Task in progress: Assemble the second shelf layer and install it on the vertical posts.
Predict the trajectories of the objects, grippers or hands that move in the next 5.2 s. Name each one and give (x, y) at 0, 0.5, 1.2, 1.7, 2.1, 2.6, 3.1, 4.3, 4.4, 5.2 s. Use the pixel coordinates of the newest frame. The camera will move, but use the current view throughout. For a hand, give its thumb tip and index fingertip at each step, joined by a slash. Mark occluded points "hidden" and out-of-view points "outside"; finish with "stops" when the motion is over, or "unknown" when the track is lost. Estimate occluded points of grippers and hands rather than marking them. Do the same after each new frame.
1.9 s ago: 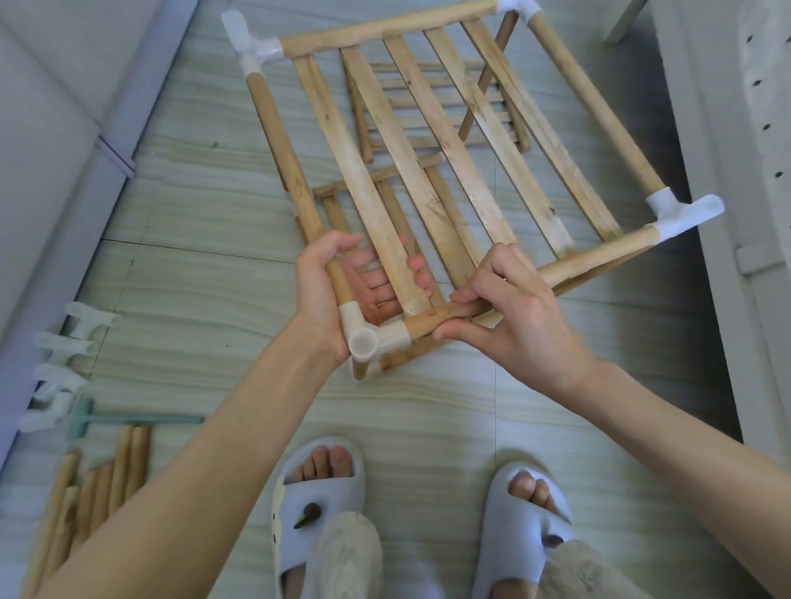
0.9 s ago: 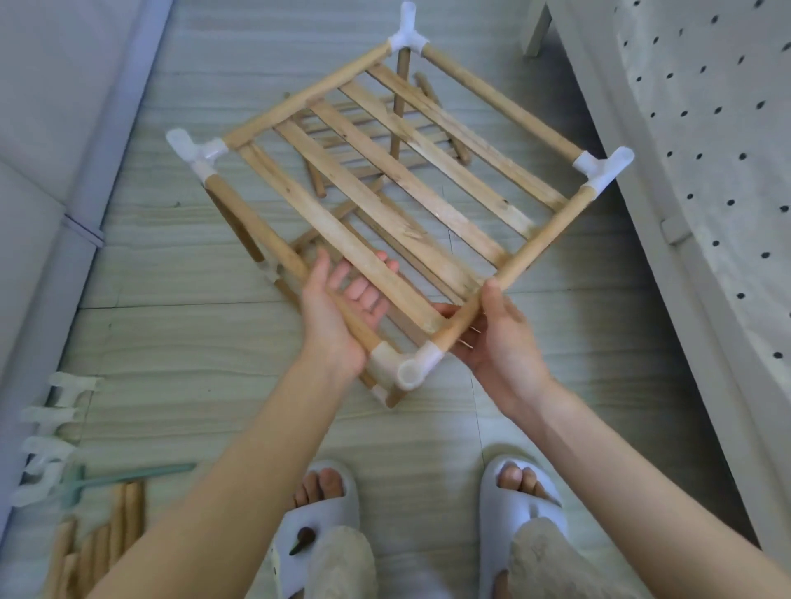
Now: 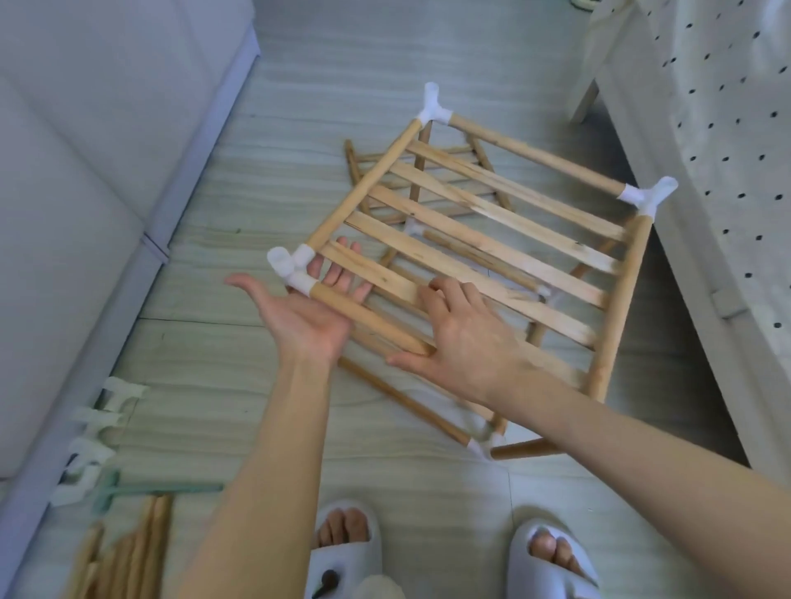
slatted wooden rack: (476, 266) (483, 262) (481, 271) (479, 280) (457, 305) (458, 303) (477, 317) (445, 280) (445, 285) (449, 291)
left hand: (238, 266)/(335, 239) (303, 248)/(342, 234) (332, 367)/(340, 411) (349, 249)/(377, 268) (342, 377)/(363, 366) (294, 271)/(318, 295) (370, 342)/(419, 385) (441, 405)/(456, 385) (414, 399)/(434, 392) (249, 289)/(317, 266)
right hand: (382, 353)/(416, 290) (386, 341)/(421, 295) (494, 390)/(465, 314) (564, 385)/(521, 329) (637, 356)/(629, 293) (619, 336)/(646, 269) (614, 311)/(647, 277) (555, 364)/(617, 326) (573, 369)/(625, 335) (598, 323)/(619, 274)

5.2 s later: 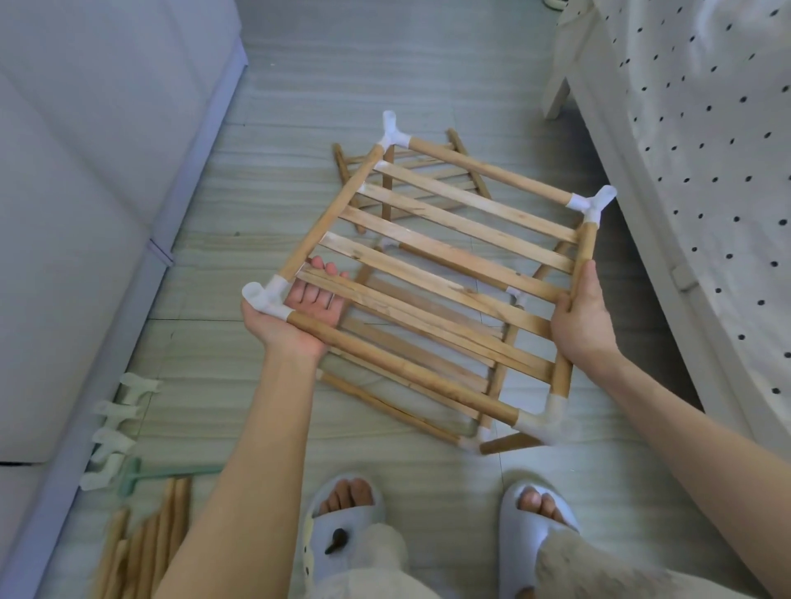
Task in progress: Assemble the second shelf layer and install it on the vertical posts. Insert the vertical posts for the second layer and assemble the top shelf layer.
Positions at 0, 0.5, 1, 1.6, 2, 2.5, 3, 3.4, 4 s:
slatted wooden rack: (439, 282) (439, 279) (445, 272) (463, 277) (449, 280) stops
wooden post: hidden hidden hidden hidden hidden hidden hidden (64, 422) (443, 311)
left hand: (258, 280)/(316, 258) (279, 300)/(325, 287) (284, 321)/(286, 308) (215, 437)/(226, 399) outside/(90, 585) (153, 588)/(98, 561) (127, 527)/(113, 512) (78, 323)/(28, 271) (530, 185)/(490, 129)
right hand: (566, 297)/(583, 253) (561, 282)/(576, 246) (428, 373)/(406, 333) (337, 369)/(326, 328) (231, 485)/(224, 452) (290, 513)/(273, 481) (233, 493)/(248, 475) (147, 480)/(154, 455) (691, 295)/(679, 305)

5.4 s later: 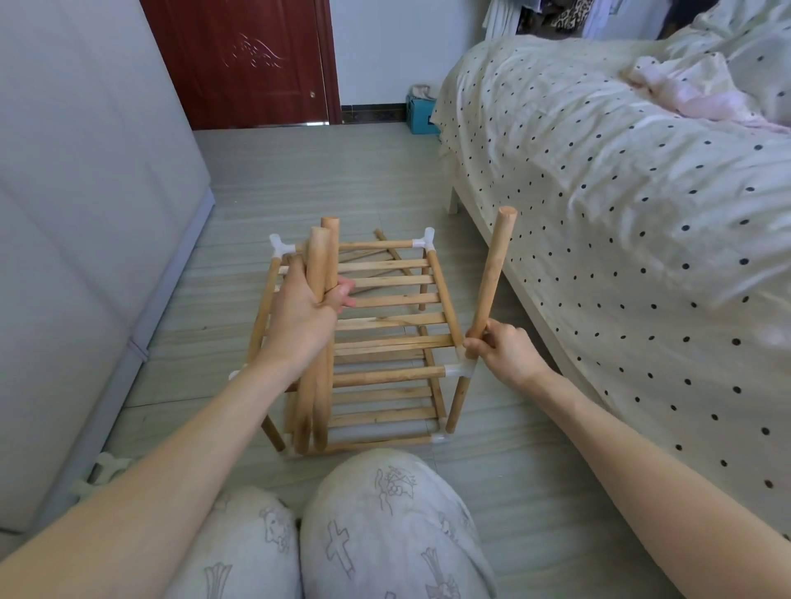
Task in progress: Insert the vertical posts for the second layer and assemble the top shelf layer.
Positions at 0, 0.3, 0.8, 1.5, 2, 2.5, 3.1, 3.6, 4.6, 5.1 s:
slatted wooden rack: (368, 331) (368, 331) (368, 331) (368, 331) (368, 331) (394, 322) (413, 324) (388, 326) (357, 320) (353, 318)
wooden post: (489, 282) (494, 281) (396, 160) stops
wooden post: (330, 315) (291, 299) (212, 292) (227, 296) (198, 318) (389, 355) (496, 331) (511, 311) (497, 268) (413, 182)
wooden post: (304, 358) (274, 329) (200, 354) (141, 432) (135, 436) (216, 420) (274, 371) (256, 397) (239, 399) (217, 334)
wooden post: (319, 340) (272, 329) (182, 357) (133, 436) (127, 439) (215, 427) (262, 379) (251, 407) (257, 389) (195, 360)
left hand: (348, 278)/(340, 258) (310, 269)/(309, 252) (222, 298)/(227, 276) (154, 369)/(144, 350) (153, 372)/(140, 352) (240, 390)/(254, 369) (316, 363)/(345, 327) (303, 386)/(333, 353) (280, 342)/(289, 333) (208, 290)/(212, 265)
right hand: (463, 340)/(464, 342) (462, 347)/(482, 370) (219, 383)/(226, 376) (224, 338)/(231, 337) (215, 362)/(221, 358) (378, 406)/(381, 408) (450, 345)/(464, 396) (470, 340)/(478, 370) (451, 330)/(471, 329) (258, 407)/(269, 414)

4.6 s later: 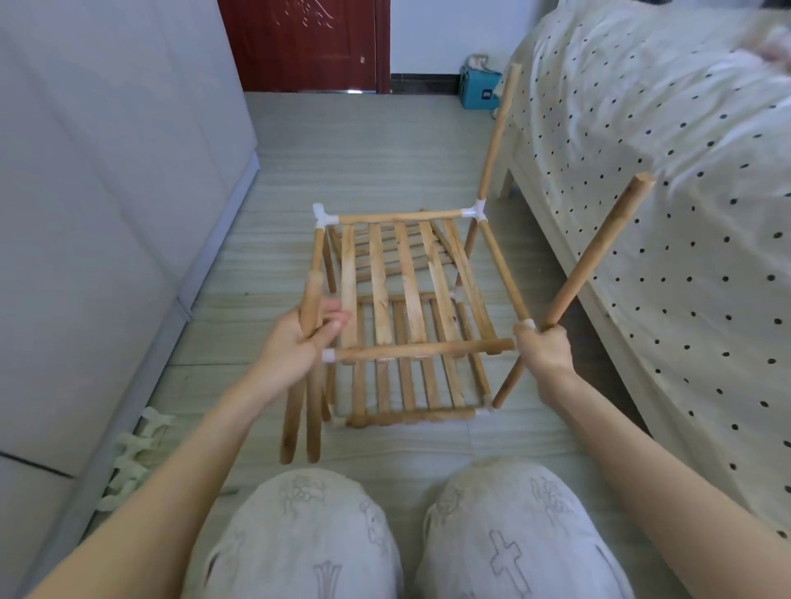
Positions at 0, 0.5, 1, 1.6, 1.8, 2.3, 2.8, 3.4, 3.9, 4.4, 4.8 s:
slatted wooden rack: (408, 303) (408, 300) (408, 300) (408, 300) (425, 303) (448, 302) (396, 313) (388, 313) (384, 314) (406, 310) (406, 310)
wooden post: (587, 262) (497, 146) stops
wooden post: (294, 377) (284, 307) (343, 245) (327, 277) (392, 291) (555, 313) (582, 282) (590, 276) (583, 277) (575, 277) (577, 287)
wooden post: (313, 368) (260, 334) (275, 415) (287, 430) (309, 393) (347, 367) (344, 414) (349, 410) (357, 405) (324, 351) (176, 294)
left hand: (340, 321)/(348, 312) (281, 259)/(287, 231) (288, 367)/(303, 339) (314, 391)/(328, 352) (329, 381)/(343, 346) (381, 359)/(431, 332) (380, 392)/(424, 351) (382, 386)/(424, 351) (382, 384)/(421, 355) (352, 322)/(366, 327) (178, 243)/(168, 256)
right hand: (518, 325)/(536, 326) (315, 388)/(326, 396) (304, 312)/(310, 317) (312, 347)/(321, 347) (373, 365)/(374, 364) (503, 365)/(503, 372) (543, 297)/(544, 321) (536, 291)/(543, 328) (527, 295)/(547, 329) (529, 312)/(529, 335) (446, 374)/(444, 363)

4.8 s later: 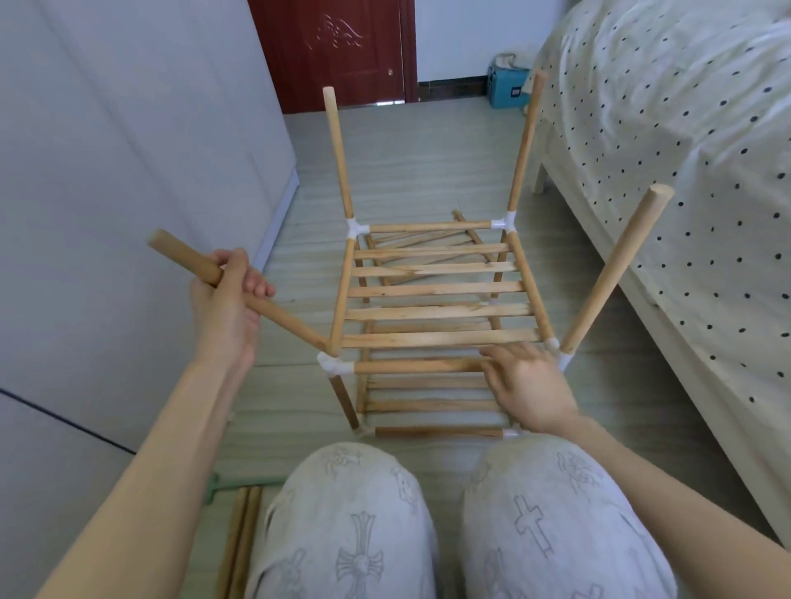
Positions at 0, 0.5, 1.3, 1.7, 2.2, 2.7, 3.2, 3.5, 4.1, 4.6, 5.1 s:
wooden post: (243, 294) (259, 272) (270, 257) (274, 247) (270, 255) (244, 265) stops
white plastic corner connector: (187, 484) (187, 484) (187, 484) (187, 484) (187, 484) (187, 484) (187, 484) (192, 483) (193, 375) (277, 147) (350, 199)
left hand: (243, 250)/(237, 261) (284, 248)/(288, 258) (313, 245)/(296, 286) (309, 238)/(301, 274) (307, 237)/(302, 265) (233, 370)/(241, 359) (189, 507)/(177, 479) (195, 497)/(189, 485) (171, 378)/(176, 375) (259, 146)/(253, 147) (356, 180)/(347, 149)
right hand: (485, 363)/(482, 354) (442, 374)/(440, 340) (448, 368)/(439, 338) (446, 361)/(438, 336) (451, 353)/(442, 341) (299, 401)/(310, 394) (295, 454)/(293, 434) (323, 476)/(314, 458) (247, 390)/(254, 392) (301, 174)/(292, 173) (361, 198)/(343, 188)

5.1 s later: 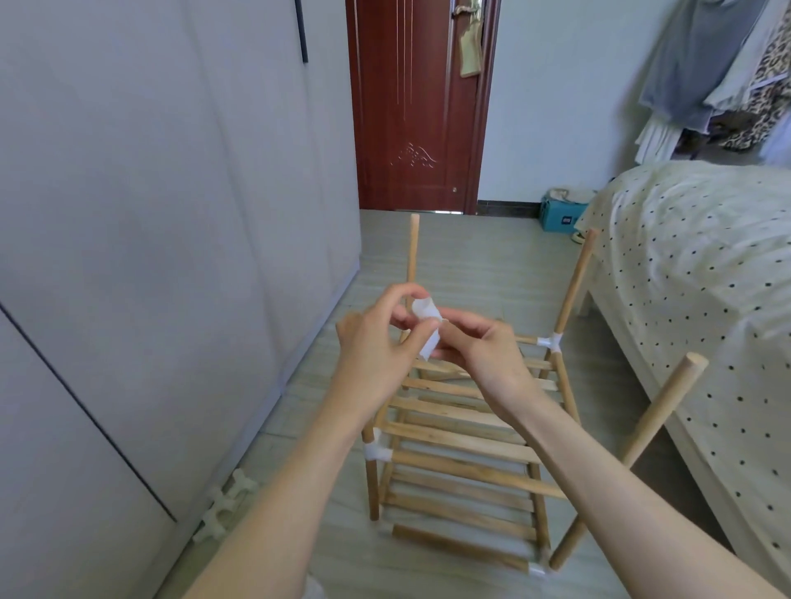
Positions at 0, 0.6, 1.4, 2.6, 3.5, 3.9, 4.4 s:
wooden post: (368, 426) (368, 426) (368, 426) (368, 426) (358, 386) stops
white plastic corner connector: (426, 326) (390, 290) (352, 289) (354, 295) (364, 309) stops
left hand: (437, 317)/(437, 298) (388, 308)/(379, 293) (327, 287)/(333, 270) (357, 312)/(359, 308) (360, 330)/(363, 334) (363, 327)/(364, 332) (366, 326)/(364, 328)
right hand: (434, 325)/(420, 313) (415, 307)/(401, 303) (360, 298)/(367, 267) (380, 284)/(373, 280) (351, 373)/(357, 382) (353, 372)/(358, 388) (365, 384)/(361, 377)

